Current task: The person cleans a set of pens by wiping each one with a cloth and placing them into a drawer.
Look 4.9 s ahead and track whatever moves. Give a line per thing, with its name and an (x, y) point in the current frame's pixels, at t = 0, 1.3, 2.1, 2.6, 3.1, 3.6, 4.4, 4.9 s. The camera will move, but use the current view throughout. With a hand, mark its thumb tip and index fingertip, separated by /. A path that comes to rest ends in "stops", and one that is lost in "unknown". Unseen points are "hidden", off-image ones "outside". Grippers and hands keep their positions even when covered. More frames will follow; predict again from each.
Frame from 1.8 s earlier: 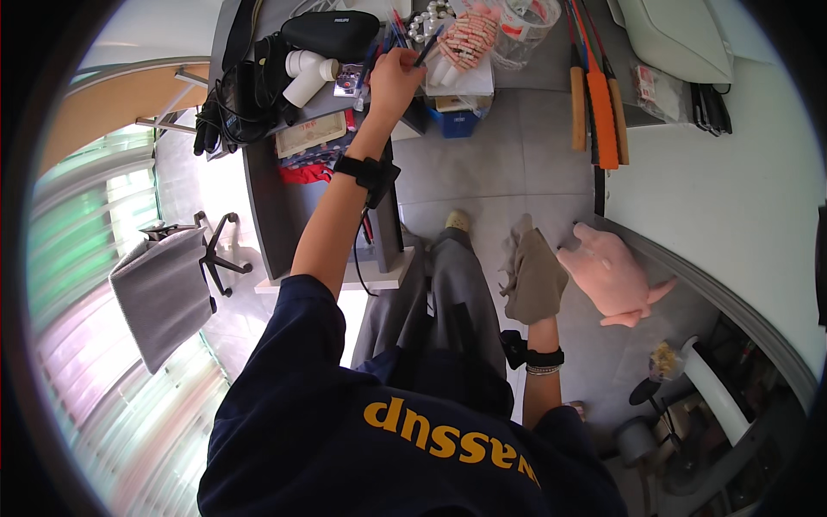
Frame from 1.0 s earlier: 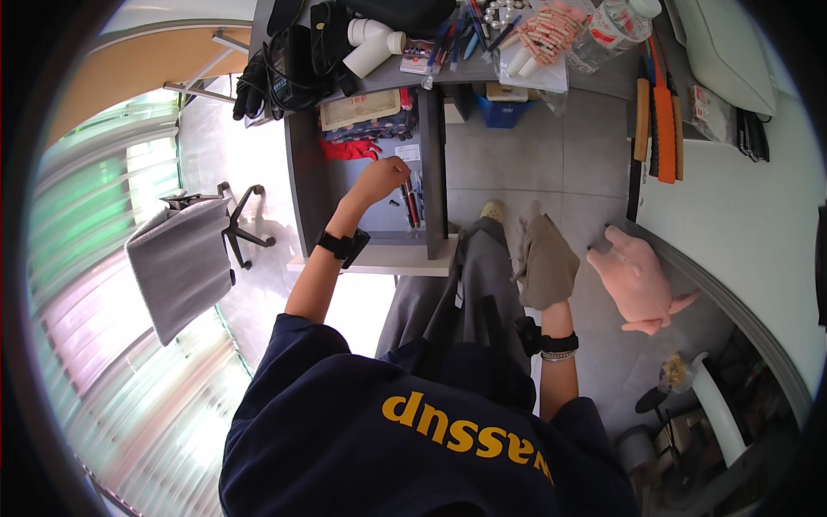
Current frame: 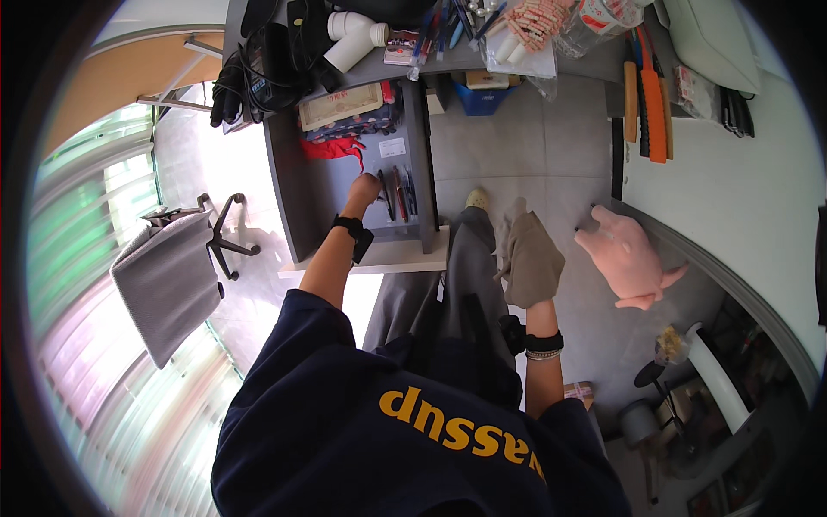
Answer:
gray-brown cloth: (531, 258) (563, 253) (588, 269) (598, 265) (601, 279) (607, 296) (610, 277) (633, 309)
black pen in clear wrapper: (385, 194) (491, 218) (538, 253) (551, 267) (526, 229) (591, 281) (595, 308) (564, 293)
left hand: (377, 184)/(371, 192) (500, 210)/(506, 201) (542, 240)/(553, 221) (559, 252)/(568, 223) (550, 215)/(556, 201) (586, 289)/(576, 291) (582, 325)/(558, 315) (566, 310)/(556, 290)
right hand: (507, 241)/(509, 234) (535, 258)/(546, 229) (562, 268)/(577, 236) (568, 263)/(583, 229) (575, 277)/(592, 241) (593, 299)/(618, 260) (578, 275)/(599, 241) (596, 309)/(619, 265)

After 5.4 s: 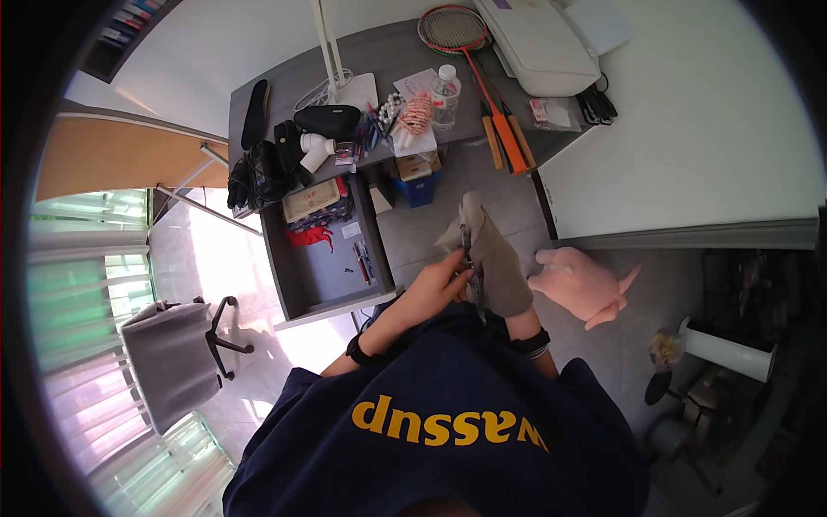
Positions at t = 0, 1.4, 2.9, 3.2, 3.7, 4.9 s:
gray-brown cloth: (494, 258) (425, 305) (403, 329) (412, 335) (414, 338) (440, 333)
black pen in clear wrapper: (470, 268) (380, 280) (337, 287) (260, 294) (331, 309) (331, 218)
left hand: (470, 274)/(469, 260) (368, 262)/(383, 259) (304, 251)/(320, 253) (245, 244)/(255, 242) (310, 259)/(328, 260) (342, 234)/(339, 217)
right hand: (468, 261)/(472, 233) (396, 307)/(399, 282) (380, 324)/(373, 314) (393, 337)/(388, 316) (386, 337)/(381, 316) (426, 329)/(423, 298)

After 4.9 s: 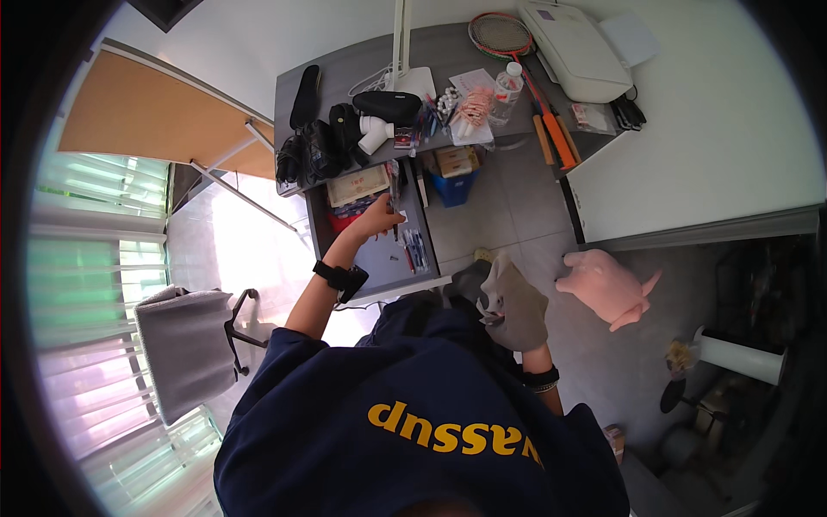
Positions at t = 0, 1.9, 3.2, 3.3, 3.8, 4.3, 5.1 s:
gray-brown cloth: (514, 304) (550, 261) (491, 318) (492, 316) (498, 312) (523, 297) (493, 267)
black pen in clear wrapper: (394, 196) (418, 127) (417, 136) stops
red pen: (408, 256) (408, 256) (408, 256) (408, 256) (406, 260) (397, 253) (460, 236)
left hand: (403, 214)/(397, 199) (412, 139)/(402, 136) (395, 259)/(391, 265) (399, 258)/(394, 262) (407, 250)/(400, 253) (399, 246)/(395, 250) (468, 250)/(464, 250)
right hand: (499, 300)/(499, 268) (531, 260)/(538, 238) (477, 319)/(481, 295) (480, 320)/(484, 296) (490, 317)/(494, 294) (522, 308)/(522, 285) (483, 253)/(482, 242)

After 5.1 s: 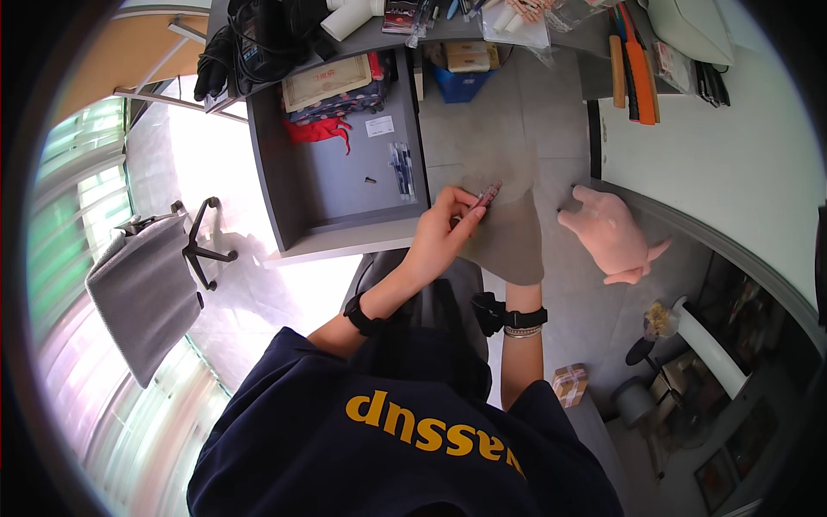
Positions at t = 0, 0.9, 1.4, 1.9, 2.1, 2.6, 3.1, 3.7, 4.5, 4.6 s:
gray-brown cloth: (507, 233) (517, 219) (526, 223) (520, 226) (501, 237) (499, 232) (460, 269) (523, 255) (546, 233) (547, 236)
red pen: (473, 209) (482, 222) (462, 264) (466, 222) (457, 262) (454, 218) (432, 174) (450, 176) (538, 219) (538, 223)
left hand: (477, 213)/(471, 208) (481, 210)/(484, 223) (479, 244)/(480, 259) (464, 222)/(474, 223) (468, 249)/(477, 256) (447, 187)/(444, 225) (426, 146)/(435, 187) (432, 169)/(437, 167) (486, 233)/(486, 221) (492, 235)/(492, 214)
right hand: (496, 211)/(496, 191) (488, 214)/(508, 193) (547, 205)/(541, 199) (498, 222)/(515, 203) (475, 225)/(498, 199) (476, 225)/(491, 205) (437, 257)/(448, 226) (509, 248)/(517, 231) (522, 218)/(539, 197) (524, 222)/(537, 204)

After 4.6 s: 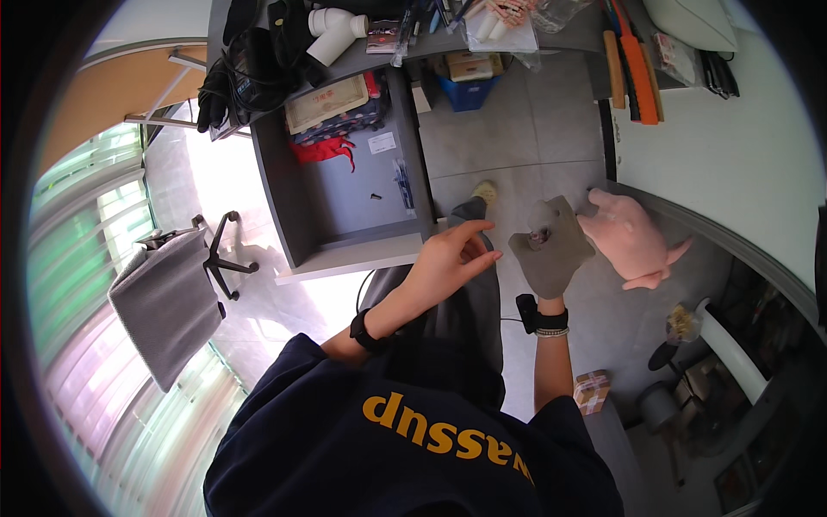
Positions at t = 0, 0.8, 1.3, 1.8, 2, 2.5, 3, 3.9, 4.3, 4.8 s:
gray-brown cloth: (552, 249) (529, 203) (526, 158) (528, 149) (522, 150) (564, 169) (554, 163) (575, 145) (588, 183) (586, 182)
red pen: (539, 238) (506, 172) (500, 145) (487, 141) (479, 135) (521, 138) (504, 126) (520, 100) (450, 3) outside
left hand: (489, 252)/(490, 231) (517, 180)/(514, 164) (515, 152)/(509, 132) (503, 137)/(495, 119) (495, 129)/(489, 112) (523, 125)/(522, 116) (491, 105)/(491, 100) (544, 128)/(544, 116) (457, 6)/(459, 3) (451, 5)/outside
right hand: (528, 235)/(541, 216) (492, 200)/(504, 174) (505, 161)/(494, 135) (494, 157)/(490, 126) (491, 164)/(486, 133) (527, 166)/(519, 148) (526, 154)/(529, 147) (541, 144)/(545, 115) (570, 178)/(583, 150) (566, 167)/(577, 146)

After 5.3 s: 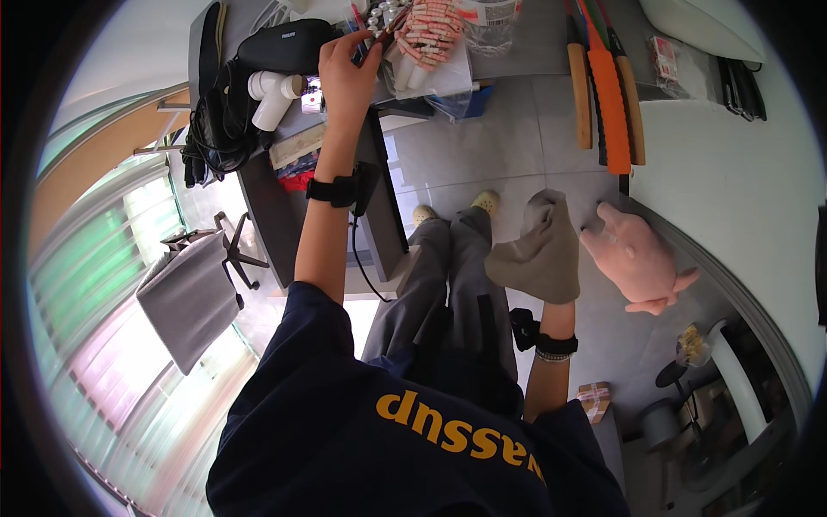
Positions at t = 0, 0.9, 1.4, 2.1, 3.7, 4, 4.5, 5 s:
gray-brown cloth: (539, 251) (497, 256) (474, 255) (390, 223) (394, 191) (406, 240) (409, 239) (400, 174)
left hand: (378, 47)/(368, 35) (452, 263)/(447, 261) (406, 268)/(406, 261) (333, 271)/(334, 271) (335, 283)/(335, 285) stops
right hand: (518, 239)/(542, 217) (477, 256)/(491, 233) (519, 255)/(493, 229) (379, 243)/(390, 215) (383, 205)/(405, 203) (392, 250)/(412, 244) (393, 237)/(413, 231) (379, 168)/(400, 162)

